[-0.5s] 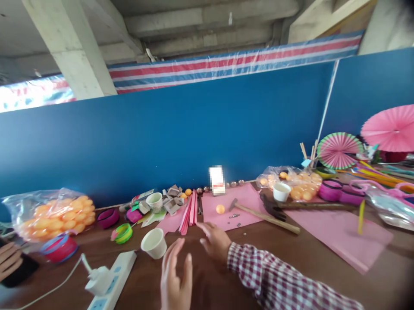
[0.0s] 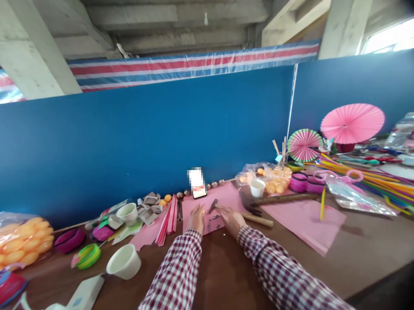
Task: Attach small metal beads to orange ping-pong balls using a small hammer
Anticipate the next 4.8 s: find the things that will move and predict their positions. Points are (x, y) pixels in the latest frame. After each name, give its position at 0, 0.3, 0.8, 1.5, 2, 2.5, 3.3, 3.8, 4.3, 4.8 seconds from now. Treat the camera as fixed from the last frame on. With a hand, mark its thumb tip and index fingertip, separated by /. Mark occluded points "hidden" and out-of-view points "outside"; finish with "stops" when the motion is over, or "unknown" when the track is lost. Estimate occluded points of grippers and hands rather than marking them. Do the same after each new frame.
orange ping-pong ball with metal beads: (199, 217) (199, 219) (199, 226) stops
left hand: (203, 213)/(206, 205) (202, 220)/(199, 212) (198, 229)/(196, 220) (199, 231)/(198, 220) (201, 231)/(198, 220) (201, 231)/(199, 222) (204, 233)/(199, 224) stops
right hand: (224, 216)/(216, 209) (223, 215)/(216, 211) (219, 214)/(216, 212) (218, 215)/(217, 217) (209, 225)/(209, 229) (207, 228)/(207, 230) stops

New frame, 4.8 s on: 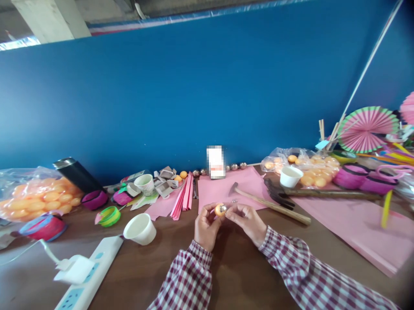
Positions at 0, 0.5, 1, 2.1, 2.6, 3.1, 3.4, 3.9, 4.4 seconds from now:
left hand: (224, 217)/(218, 206) (225, 216)/(219, 207) (225, 217)/(218, 207) (224, 217)/(219, 208) (226, 218)/(220, 207) (221, 212)/(221, 206) (220, 212)/(220, 206) (218, 210)/(216, 202) (212, 208)/(212, 200)
right hand: (228, 214)/(228, 217) (227, 214)/(228, 216) (228, 214)/(227, 218) (227, 216)/(223, 205) (228, 214)/(225, 206) (228, 214)/(224, 205) (226, 218)/(222, 204) (239, 201)/(234, 194) (241, 210)/(239, 212)

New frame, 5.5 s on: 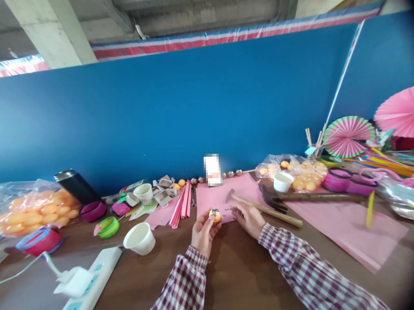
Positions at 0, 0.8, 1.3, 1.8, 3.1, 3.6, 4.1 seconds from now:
right hand: (234, 212)/(231, 211) (232, 212)/(230, 211) (225, 217)/(226, 219) (226, 217)/(225, 222) stops

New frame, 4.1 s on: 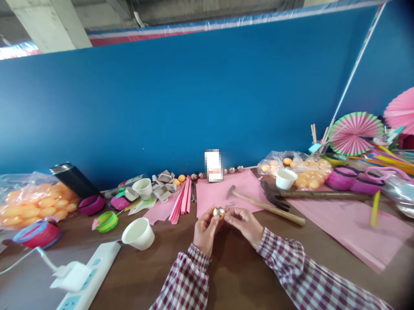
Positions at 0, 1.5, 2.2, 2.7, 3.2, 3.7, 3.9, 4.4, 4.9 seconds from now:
orange ping-pong ball with metal beads: (219, 213) (219, 214) (221, 215) (220, 213) (221, 214) (215, 212) (215, 211) (214, 212) (209, 202)
left hand: (218, 216)/(217, 206) (218, 216)/(217, 207) (223, 219)/(220, 207) (218, 216)/(218, 205) (219, 217)/(219, 206) (213, 213)/(212, 204) (214, 214)/(212, 205) (217, 215)/(211, 204) (215, 203)/(207, 196)
right hand: (226, 217)/(225, 220) (225, 217)/(223, 211) (226, 221)/(222, 208) (227, 222)/(222, 207) (228, 222)/(222, 206) (241, 202)/(235, 198) (240, 205)/(234, 202) (253, 200)/(246, 197) (251, 199)/(243, 192)

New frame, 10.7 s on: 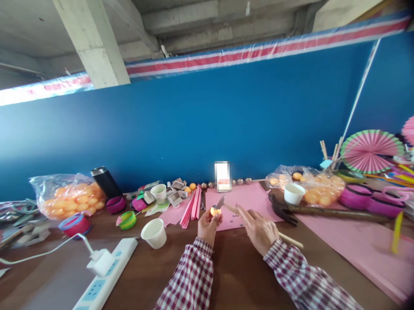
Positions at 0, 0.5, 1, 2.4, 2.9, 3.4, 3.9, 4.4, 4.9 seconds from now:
orange ping-pong ball with metal beads: (216, 211) (216, 210) (216, 211) (217, 212) (218, 213) (221, 214) (225, 215) (227, 215) (228, 215)
small wooden-handled hammer: (257, 223) (257, 223) (259, 221) (277, 217) stops
left hand: (219, 213)/(216, 208) (218, 213)/(217, 208) (218, 213)/(216, 207) (219, 214)/(216, 207) (221, 215)/(216, 207) (223, 215)/(219, 207) (226, 217)/(223, 208) (229, 219)/(225, 209) (229, 219)/(226, 210)
right hand: (245, 218)/(237, 204) (245, 217)/(238, 203) (246, 216)/(240, 202) (263, 208)/(253, 197) (250, 214)/(245, 210) (244, 221)/(243, 224) (241, 220)/(240, 222) (238, 217)/(238, 220) (236, 219)/(237, 220)

